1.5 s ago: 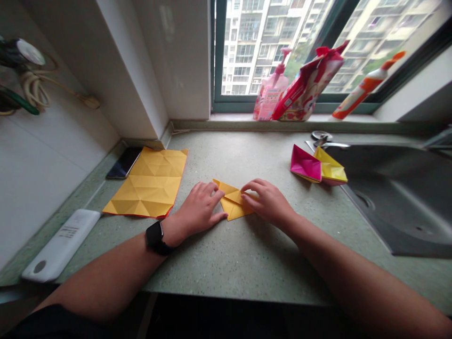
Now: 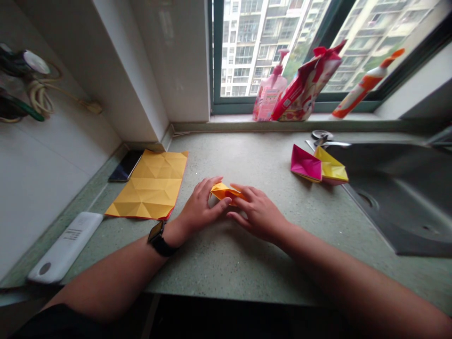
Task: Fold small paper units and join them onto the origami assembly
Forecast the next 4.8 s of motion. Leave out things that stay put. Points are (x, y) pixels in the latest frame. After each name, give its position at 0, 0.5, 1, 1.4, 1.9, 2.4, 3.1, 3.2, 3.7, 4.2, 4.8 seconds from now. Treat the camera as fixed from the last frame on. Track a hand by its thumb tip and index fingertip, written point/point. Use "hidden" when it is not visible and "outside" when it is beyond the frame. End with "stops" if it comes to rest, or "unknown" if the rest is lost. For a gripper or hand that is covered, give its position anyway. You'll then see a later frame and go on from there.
yellow-orange folded origami paper: (225, 192) (228, 193) (228, 203) (230, 203) (232, 202) (230, 201) (231, 204) (231, 204) (229, 205) (232, 200) (231, 204)
left hand: (229, 201)/(225, 180) (229, 204)/(226, 177) (217, 194)/(229, 184) (213, 204)/(231, 193) (227, 218)/(234, 205) (230, 216)/(231, 190) (230, 219)/(233, 192) (230, 219)/(232, 191) (230, 223)/(233, 199) (225, 210)/(228, 211) (222, 204)/(225, 206)
right hand: (228, 212)/(225, 200) (230, 210)/(226, 199) (234, 206)/(230, 203) (238, 205)/(236, 207) (238, 205)/(234, 204) (235, 212)/(225, 195) (236, 216)/(226, 192) (235, 216)/(226, 192) (234, 215)/(227, 190) (235, 213)/(227, 192) (240, 203)/(237, 205)

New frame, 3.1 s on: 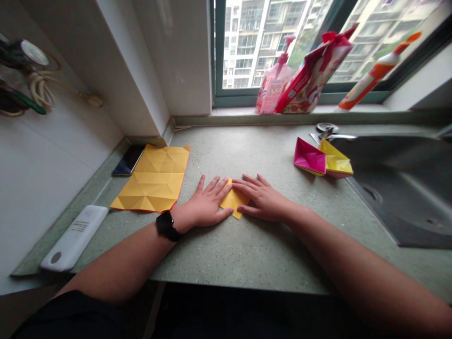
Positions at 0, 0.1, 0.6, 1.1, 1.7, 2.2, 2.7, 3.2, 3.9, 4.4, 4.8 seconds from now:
left hand: (233, 213)/(235, 186) (233, 212)/(234, 185) (233, 216)/(236, 193) (228, 203)/(231, 205) (225, 198)/(228, 200) (226, 192)/(223, 192) (232, 200)/(235, 200) (231, 200)/(233, 200) (222, 205)/(228, 188) (224, 207)/(228, 202) (224, 206)/(228, 191)
right hand: (238, 210)/(228, 186) (238, 209)/(229, 186) (237, 208)/(230, 184) (237, 206)/(230, 186) (243, 197)/(240, 199) (239, 192)/(235, 187) (237, 196)/(234, 194) (250, 197)/(243, 185) (238, 197)/(236, 193) (239, 195)/(237, 187) (243, 192)/(243, 191)

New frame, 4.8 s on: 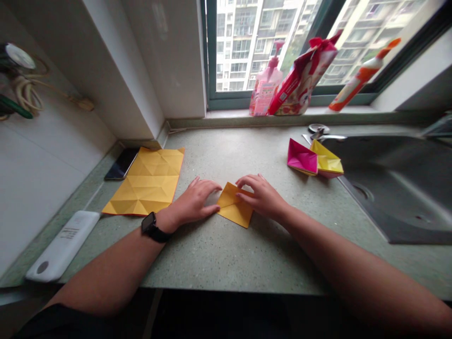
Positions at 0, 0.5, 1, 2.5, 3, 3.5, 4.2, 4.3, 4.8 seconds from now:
yellow-orange folded origami paper: (235, 204) (233, 193) (229, 185) (224, 193) (229, 196) (230, 200) stops
left hand: (219, 208)/(223, 193) (227, 206)/(221, 171) (220, 196)/(223, 200) (226, 217)/(224, 195) (220, 207)/(225, 205) (223, 200)/(224, 195) (227, 205)/(227, 203) stops
right hand: (238, 194)/(238, 192) (239, 195)/(242, 196) (239, 197)/(235, 199) (240, 198)/(235, 198) (233, 207)/(232, 206) (235, 198)/(237, 199) (230, 203)/(230, 196) (230, 204)/(230, 195) (245, 208)/(235, 190)

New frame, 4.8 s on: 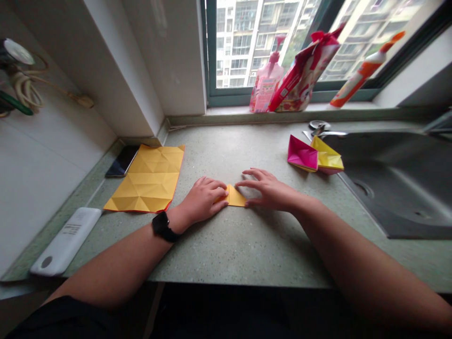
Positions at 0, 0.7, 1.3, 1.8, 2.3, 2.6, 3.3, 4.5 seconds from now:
yellow-orange folded origami paper: (232, 197) (230, 197) (230, 199) (234, 197) (230, 191) (230, 188) (226, 183) (229, 183)
left hand: (227, 203)/(227, 200) (214, 203)/(225, 197) (225, 201)/(232, 195) (230, 204)/(229, 206) (227, 201)/(226, 199) (227, 197)/(226, 193) (219, 182)/(221, 184) (219, 179)/(221, 176)
right hand: (245, 204)/(236, 187) (243, 207)/(232, 191) (244, 207)/(232, 191) (252, 206)/(238, 185) (240, 196)/(232, 194) (240, 192)/(232, 187) (231, 193)/(234, 170) (238, 181)/(236, 181)

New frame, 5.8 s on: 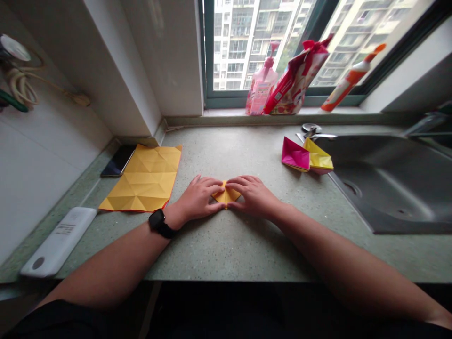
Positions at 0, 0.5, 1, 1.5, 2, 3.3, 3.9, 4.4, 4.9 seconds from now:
yellow-orange folded origami paper: (225, 195) (226, 189) (231, 199) (231, 191) (226, 186) (239, 165) (225, 184) (220, 193) (220, 195)
left hand: (223, 206)/(225, 194) (223, 201)/(221, 185) (221, 194)/(222, 197) (224, 193)/(224, 190) (220, 188)/(220, 190) (206, 173)/(205, 174) (220, 193)/(221, 170) (221, 186)/(215, 175) (220, 186)/(218, 188)
right hand: (227, 205)/(223, 190) (229, 198)/(228, 186) (234, 193)/(230, 197) (235, 188)/(234, 192) (233, 188)/(230, 190) (266, 156)/(261, 157) (240, 181)/(236, 182) (231, 187)/(229, 179) (225, 194)/(223, 186)

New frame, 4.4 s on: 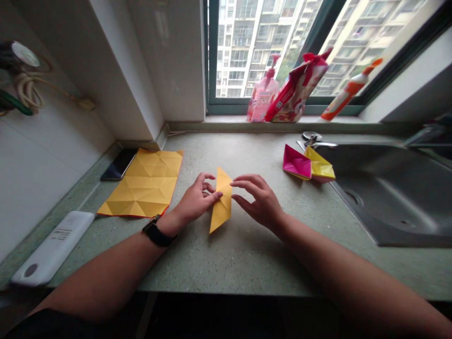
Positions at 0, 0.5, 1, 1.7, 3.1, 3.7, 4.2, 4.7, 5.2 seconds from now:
yellow-orange folded origami paper: (222, 200) (221, 202) (224, 203) (223, 204) (228, 198) (230, 198) (233, 201) (233, 201) (232, 189)
left hand: (222, 193)/(216, 181) (221, 193)/(219, 194) (225, 206)/(225, 201) (221, 226)/(225, 195) (223, 204)/(229, 191) (220, 203)/(229, 196) (224, 198)/(227, 197) (223, 198)/(212, 206) (221, 190)/(214, 200)
right hand: (233, 194)/(230, 186) (226, 201)/(224, 192) (227, 206)/(224, 196) (227, 211)/(224, 195) (240, 199)/(235, 186) (240, 197)/(238, 197) (237, 195)/(237, 196) (228, 202)/(233, 201) (234, 191)/(237, 194)

